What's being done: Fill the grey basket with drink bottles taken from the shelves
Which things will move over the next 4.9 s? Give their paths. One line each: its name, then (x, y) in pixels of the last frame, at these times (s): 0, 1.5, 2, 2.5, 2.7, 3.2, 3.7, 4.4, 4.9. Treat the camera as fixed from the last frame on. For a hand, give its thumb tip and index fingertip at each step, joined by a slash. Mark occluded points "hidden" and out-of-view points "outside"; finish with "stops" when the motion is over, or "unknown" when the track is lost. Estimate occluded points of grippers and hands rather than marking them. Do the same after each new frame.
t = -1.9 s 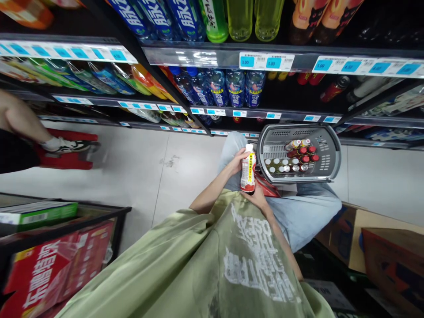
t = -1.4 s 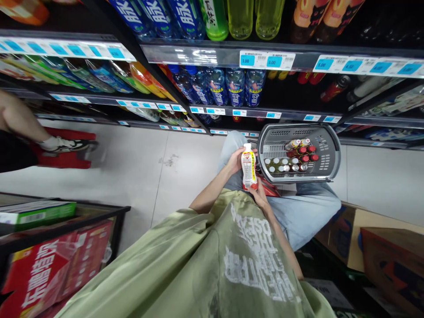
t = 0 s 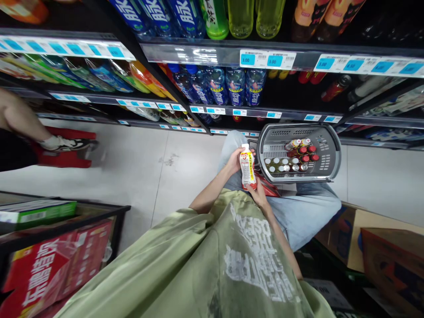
small white bottle with red and yellow label: (248, 167) (250, 166) (249, 168) (251, 168) (251, 168) (246, 166) (246, 175) (279, 144) (286, 145)
left hand: (245, 149)/(248, 147) (245, 149)/(246, 148) (249, 149)/(250, 151) (252, 149)/(253, 151) (252, 147)/(253, 151) (248, 149)/(244, 153) (250, 167)/(239, 163) (280, 140)/(275, 135) (281, 143)/(283, 141)

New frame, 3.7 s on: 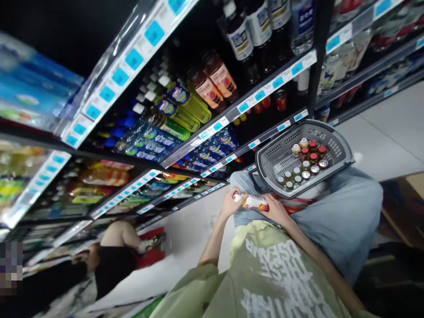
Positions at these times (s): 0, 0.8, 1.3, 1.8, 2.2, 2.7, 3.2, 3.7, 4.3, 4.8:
small white bottle with red and yellow label: (252, 202) (264, 163) (284, 155) (288, 153) stops
left hand: (247, 194)/(238, 196) (264, 158)/(257, 158) (280, 156)/(280, 154) (287, 156)/(288, 152) (286, 154)/(288, 151) (274, 147)/(277, 145) (251, 154)/(249, 156) (252, 194)/(255, 194) (244, 177)/(242, 168) unknown
right hand: (261, 210)/(260, 197) (261, 207)/(261, 200) (254, 211)/(252, 205) unknown

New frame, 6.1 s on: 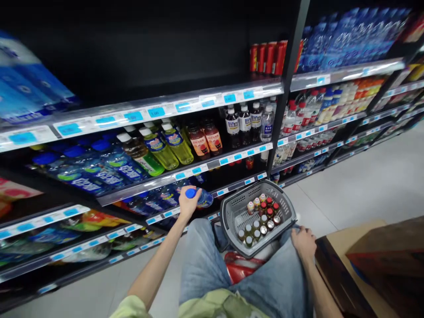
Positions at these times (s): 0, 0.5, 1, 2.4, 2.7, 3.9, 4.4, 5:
blue sports drink bottle with blue cap: (201, 197) (186, 309) (204, 280) (213, 275) (213, 274) (223, 273) (252, 269) (251, 253)
left hand: (199, 190)/(194, 191) (187, 262)/(179, 266) (200, 237)/(204, 241) (200, 237)/(209, 237) (201, 237)/(208, 238) (207, 238)/(216, 237) (241, 253)/(247, 264) (248, 271)/(245, 248)
right hand: (295, 229)/(300, 230) (296, 230)/(304, 231) (299, 233)/(308, 231) (254, 242)/(259, 235) (197, 292)/(208, 268) (214, 277)/(218, 265) (255, 256)/(243, 258) (261, 249)/(250, 245)

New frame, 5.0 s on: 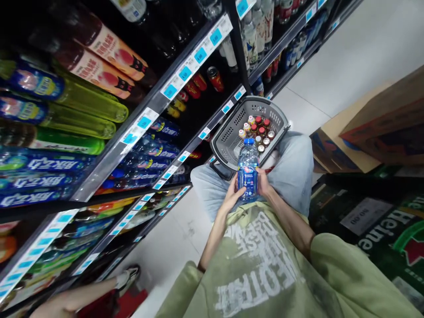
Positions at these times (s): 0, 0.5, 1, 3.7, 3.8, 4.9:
right hand: (253, 167)/(243, 168) (254, 164)/(244, 165) (254, 162)/(243, 165) (260, 162)/(248, 165) (260, 161)/(249, 165) (253, 167)/(247, 170)

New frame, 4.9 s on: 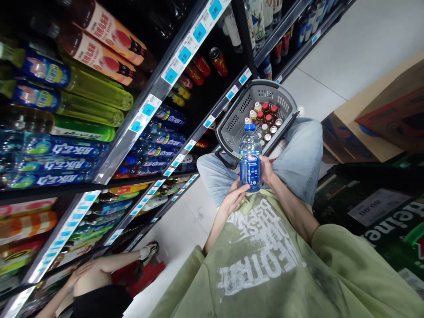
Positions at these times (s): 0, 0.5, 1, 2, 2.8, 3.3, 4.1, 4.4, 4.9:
blue sports drink bottle with blue cap: (250, 160) (252, 163) (254, 167) (255, 167) (251, 169) (258, 177) (265, 153) (265, 149) (255, 137)
left hand: (251, 184)/(249, 172) (256, 186)/(240, 173) (263, 197)/(251, 176) (262, 195)/(251, 174) (255, 190)/(241, 178) (249, 195)/(250, 178) (209, 156)/(200, 156) (208, 155)/(200, 155) (207, 154)/(203, 153)
right hand: (256, 154)/(249, 157) (254, 150)/(251, 150) (264, 145)/(247, 154) (263, 144)/(246, 153) (256, 146)/(250, 153) (263, 158)/(272, 159) (280, 145)/(289, 151) (280, 142)/(287, 148) (262, 125)/(269, 127)

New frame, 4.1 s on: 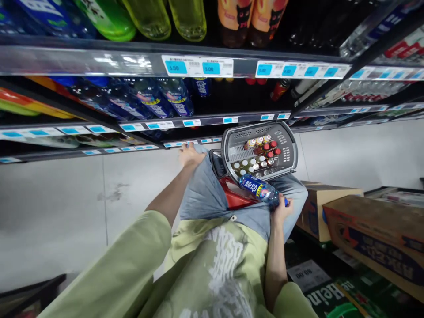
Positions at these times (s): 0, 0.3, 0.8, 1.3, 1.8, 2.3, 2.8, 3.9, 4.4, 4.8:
blue sports drink bottle with blue cap: (262, 190) (263, 187) (261, 170) (258, 151) (251, 153) stops
left hand: (206, 153)/(194, 145) (206, 152)/(194, 143) (207, 150)/(200, 144) (207, 150)/(202, 145) (206, 151)/(202, 145) (205, 149)/(201, 145) (202, 149)/(194, 146) (197, 150)/(191, 147) stops
right hand: (282, 195)/(284, 203) (283, 192)/(284, 201) (278, 169)/(280, 173) (264, 144)/(266, 148) (253, 151)/(257, 152) (256, 155)/(261, 153) (290, 188)/(292, 187) (295, 185)/(297, 187) stops

